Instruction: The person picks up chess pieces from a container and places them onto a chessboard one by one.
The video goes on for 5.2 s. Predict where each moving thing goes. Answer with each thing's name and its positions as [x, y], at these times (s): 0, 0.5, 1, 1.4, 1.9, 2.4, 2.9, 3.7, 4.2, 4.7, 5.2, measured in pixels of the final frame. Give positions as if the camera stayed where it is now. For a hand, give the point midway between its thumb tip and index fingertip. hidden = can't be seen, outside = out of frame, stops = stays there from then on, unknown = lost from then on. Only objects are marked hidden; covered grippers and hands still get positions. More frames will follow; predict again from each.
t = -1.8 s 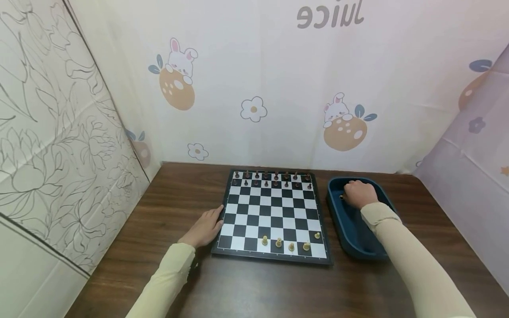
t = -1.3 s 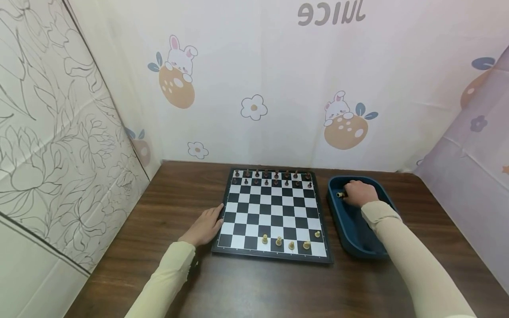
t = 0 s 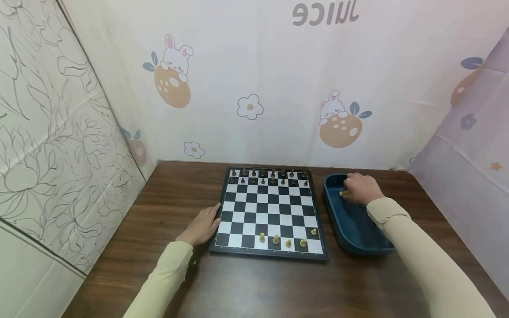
cream chess knight: [344, 193] [341, 192] [339, 193] [333, 194] [319, 198] [303, 204] [291, 208] [270, 213] [252, 220] [238, 230] hidden
right hand: [356, 196] [352, 195] [350, 194] [345, 196] [330, 199] [313, 206] [300, 209] [278, 213] [260, 219] [243, 228] [238, 236]

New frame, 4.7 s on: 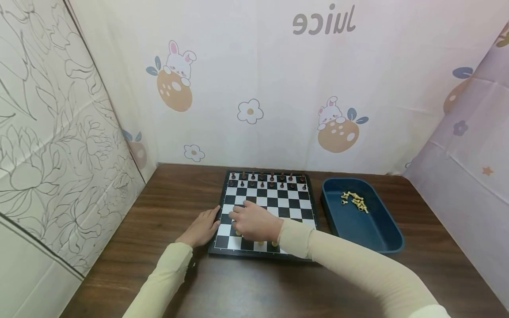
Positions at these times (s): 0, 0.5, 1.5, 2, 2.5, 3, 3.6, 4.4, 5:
right hand: [243, 229] [238, 238] [239, 235] [261, 218] [296, 207] [323, 201] [346, 195] [355, 196] [356, 201]

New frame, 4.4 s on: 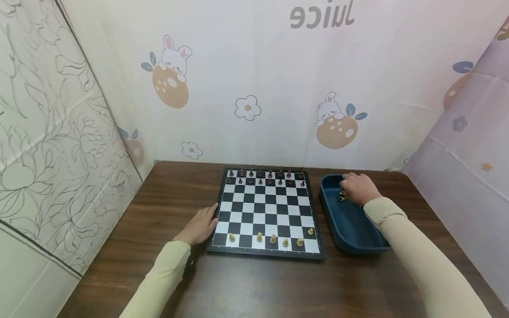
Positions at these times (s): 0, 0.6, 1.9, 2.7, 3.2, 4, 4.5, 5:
cream chess pawn: hidden hidden [342, 192] [343, 192] [342, 195] [330, 197] [318, 203] [307, 212]
right hand: [354, 193] [354, 198] [355, 199] [355, 197] [353, 197] [339, 196] [326, 202] [315, 212]

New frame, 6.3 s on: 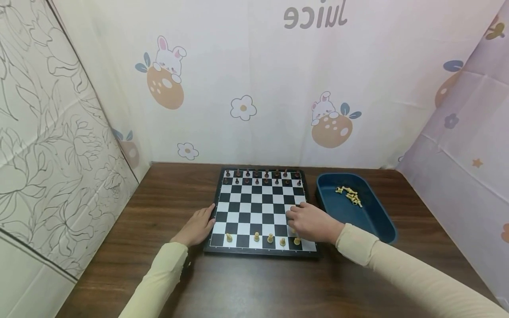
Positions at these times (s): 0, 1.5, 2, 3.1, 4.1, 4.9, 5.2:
right hand: [301, 231] [337, 198] [348, 196] stops

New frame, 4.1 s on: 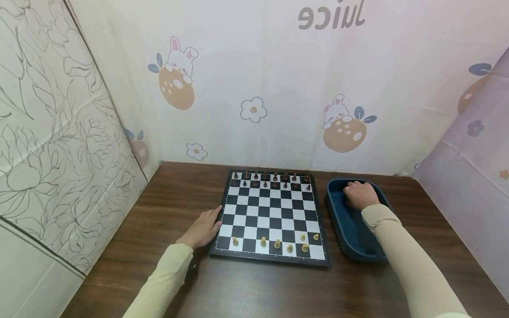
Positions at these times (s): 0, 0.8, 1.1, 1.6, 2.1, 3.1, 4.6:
cream chess pawn: hidden hidden hidden hidden [328, 200] [292, 229] [290, 235]
right hand: [357, 199] [360, 200] [357, 200] [345, 201] [337, 199] [297, 229] [303, 227]

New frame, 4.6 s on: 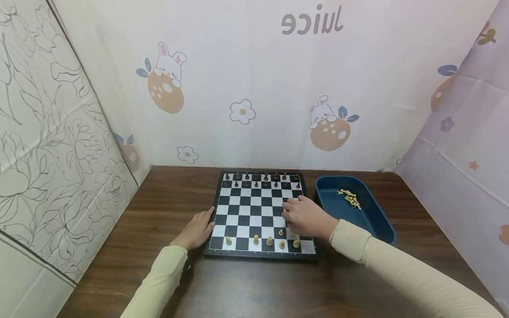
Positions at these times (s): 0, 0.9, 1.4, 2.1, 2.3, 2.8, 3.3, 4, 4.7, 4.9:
right hand: [293, 223] [330, 197] [351, 194] [353, 196] [352, 195] [351, 194] [351, 195] [349, 194] [345, 193] [342, 192]

